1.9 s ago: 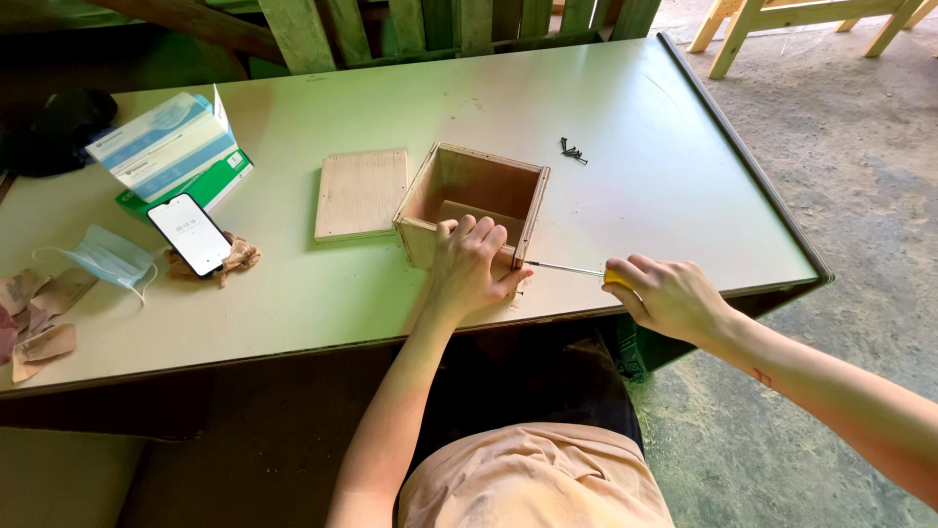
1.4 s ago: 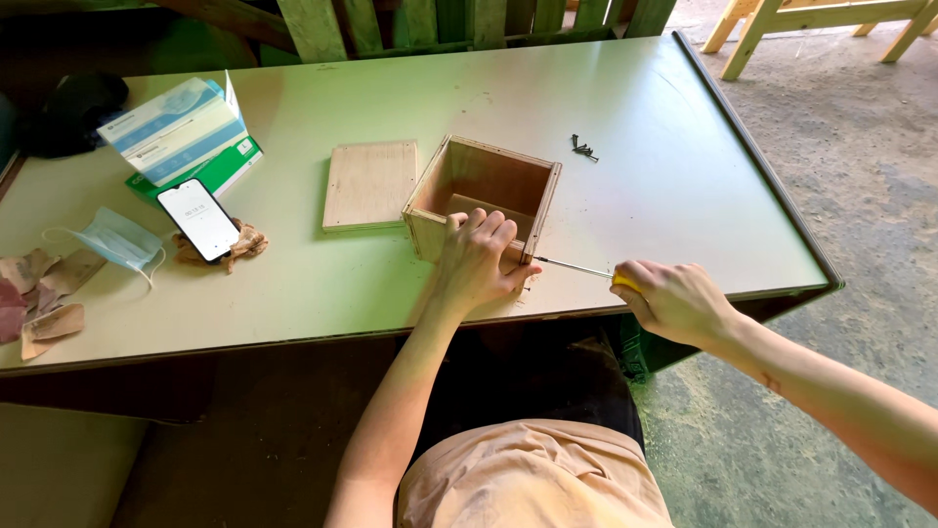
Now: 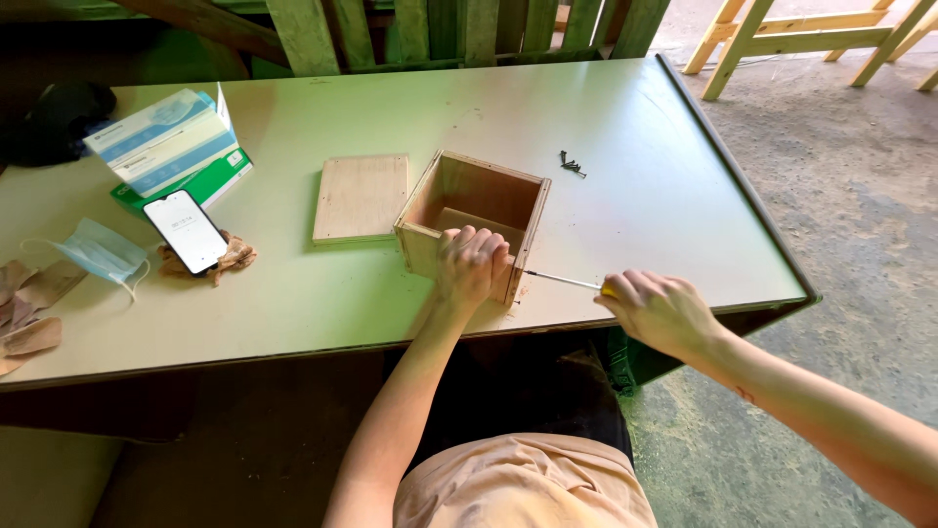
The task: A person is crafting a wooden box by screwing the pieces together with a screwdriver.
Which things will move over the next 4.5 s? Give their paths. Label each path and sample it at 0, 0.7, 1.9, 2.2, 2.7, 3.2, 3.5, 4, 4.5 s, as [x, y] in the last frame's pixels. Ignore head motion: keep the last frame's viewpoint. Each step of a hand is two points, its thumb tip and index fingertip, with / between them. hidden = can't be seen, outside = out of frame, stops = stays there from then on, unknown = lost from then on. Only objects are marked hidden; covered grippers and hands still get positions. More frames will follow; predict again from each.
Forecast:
left hand: [506, 246]/[492, 258] [480, 234]/[461, 247] [472, 226]/[468, 246] stops
right hand: [603, 301]/[612, 290] [604, 301]/[600, 279] [600, 296]/[598, 298] [597, 293]/[600, 319] [602, 300]/[602, 282] [604, 296]/[607, 280] [599, 287]/[592, 317] [600, 291]/[600, 321] [601, 296]/[608, 292]

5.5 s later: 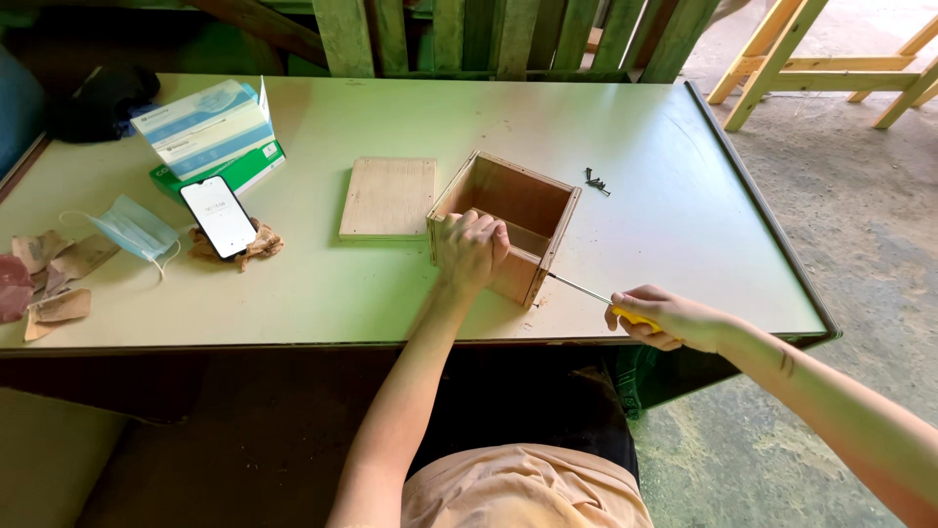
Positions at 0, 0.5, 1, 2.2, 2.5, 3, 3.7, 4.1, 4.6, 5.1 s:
yellow-handled screwdriver: [613, 305] [618, 297] [619, 298] [611, 297] [614, 299] [623, 297] [618, 301] [617, 292] [614, 287] [623, 282]
left hand: [503, 226]/[497, 243] [508, 226]/[501, 242] [508, 227]/[501, 242] [511, 226]/[502, 241] [510, 225]/[501, 239] [530, 159]/[500, 183] [552, 201]/[544, 176] [510, 233]/[532, 194] [512, 229]/[539, 189] [512, 229]/[540, 187]
right hand: [606, 293]/[629, 333] [616, 308]/[619, 298] [618, 310]/[626, 301] [613, 290]/[625, 323] [615, 311]/[611, 311] [615, 302]/[606, 300] [616, 309]/[611, 298] [619, 297]/[608, 283] [613, 293]/[601, 292] [622, 293]/[622, 274]

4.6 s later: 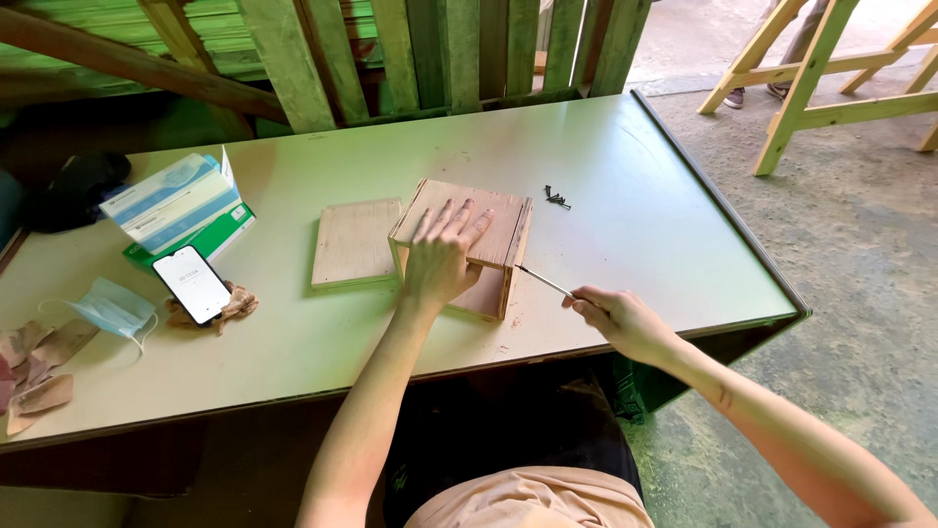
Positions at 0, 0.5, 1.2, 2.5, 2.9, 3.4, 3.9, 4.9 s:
yellow-handled screwdriver: [577, 298] [585, 292] [587, 292] [586, 298] [594, 282] [593, 284] [591, 284] [583, 298]
right hand: [576, 304]/[568, 304] [586, 302]/[583, 284] [586, 290]/[587, 306] [584, 282]/[584, 320] [592, 290]/[600, 284] [590, 292]/[592, 282] [592, 293]/[589, 275] [581, 299]/[580, 315]

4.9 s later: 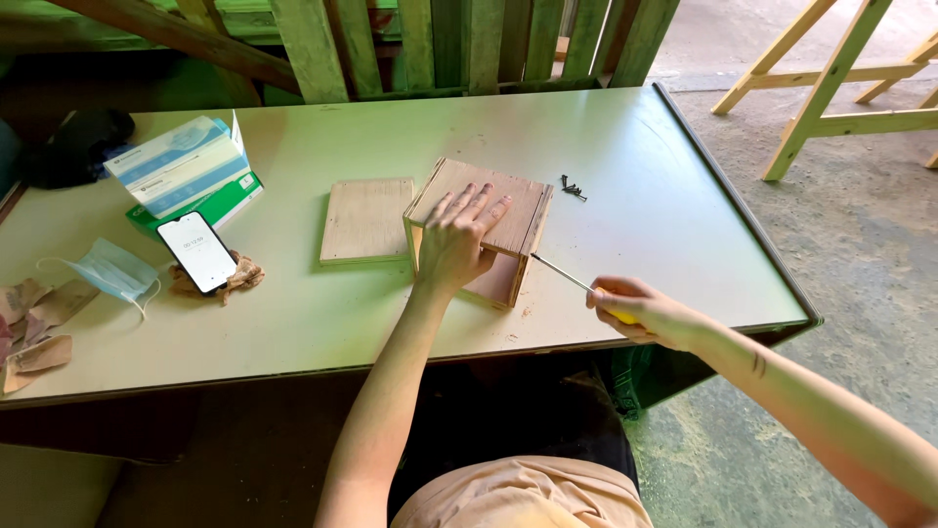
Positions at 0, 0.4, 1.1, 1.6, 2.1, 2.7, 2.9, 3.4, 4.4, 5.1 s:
yellow-handled screwdriver: [595, 293] [596, 284] [599, 281] [602, 281] [601, 280] [597, 286] [598, 285] [595, 287] [606, 263] [625, 245]
right hand: [593, 294]/[590, 310] [594, 292]/[589, 289] [599, 293]/[597, 282] [603, 289]/[599, 272] [605, 288]/[596, 272] [599, 295]/[593, 281] [599, 293]/[595, 277] [598, 293]/[592, 280] [605, 272]/[600, 261] [619, 255]/[627, 245]

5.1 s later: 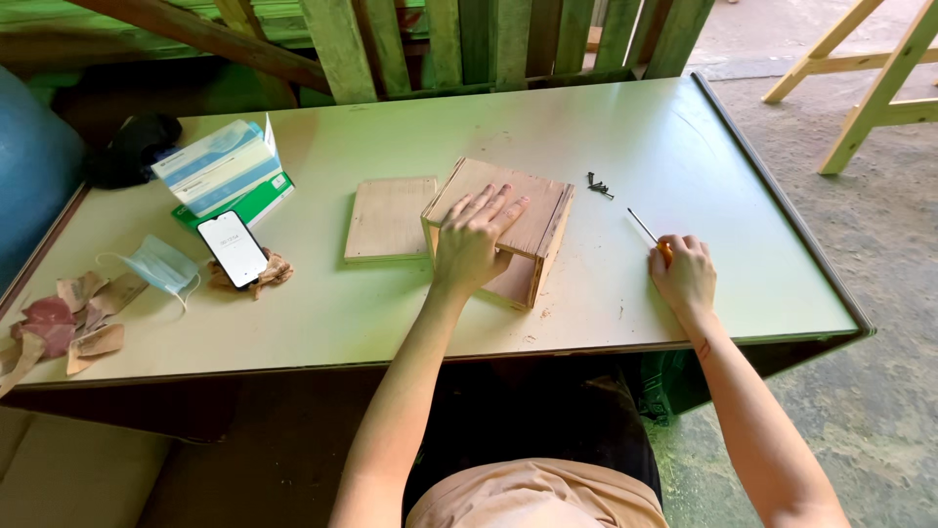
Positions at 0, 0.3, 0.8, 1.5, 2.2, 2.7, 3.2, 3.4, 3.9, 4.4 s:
yellow-handled screwdriver: [658, 243] [663, 246] [666, 248] [666, 248] [666, 248] [666, 248] [666, 248] [661, 246] [644, 270] [645, 268]
small black screw: hidden hidden hidden [612, 199] [569, 229] stops
right hand: [653, 253]/[661, 242] [659, 252]/[668, 239] [635, 241]/[635, 234] [618, 205]/[616, 208] [574, 236]/[584, 241] [577, 228]/[580, 237] [594, 230]/[592, 228] [647, 263]/[673, 239] [647, 282]/[641, 266] [649, 278]/[643, 265]

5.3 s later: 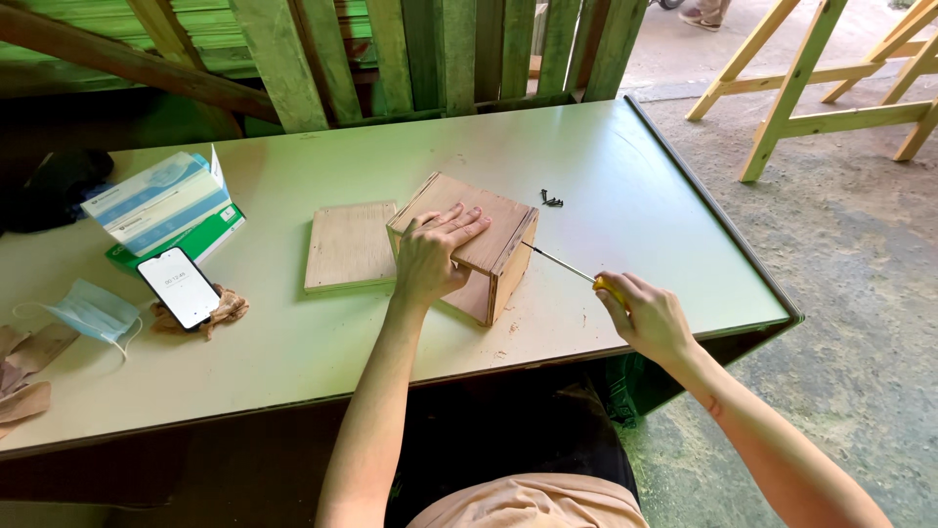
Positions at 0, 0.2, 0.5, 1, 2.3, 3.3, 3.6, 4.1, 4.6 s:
yellow-handled screwdriver: [596, 282] [595, 290] [601, 297] [602, 300] [586, 293] stops
right hand: [598, 292]/[597, 279] [605, 282]/[590, 302] [604, 308]/[602, 292] [605, 312]/[603, 291] [584, 301]/[581, 291] [582, 308]/[572, 298] [578, 302]/[571, 292] [584, 309]/[581, 288] [584, 307]/[579, 286]

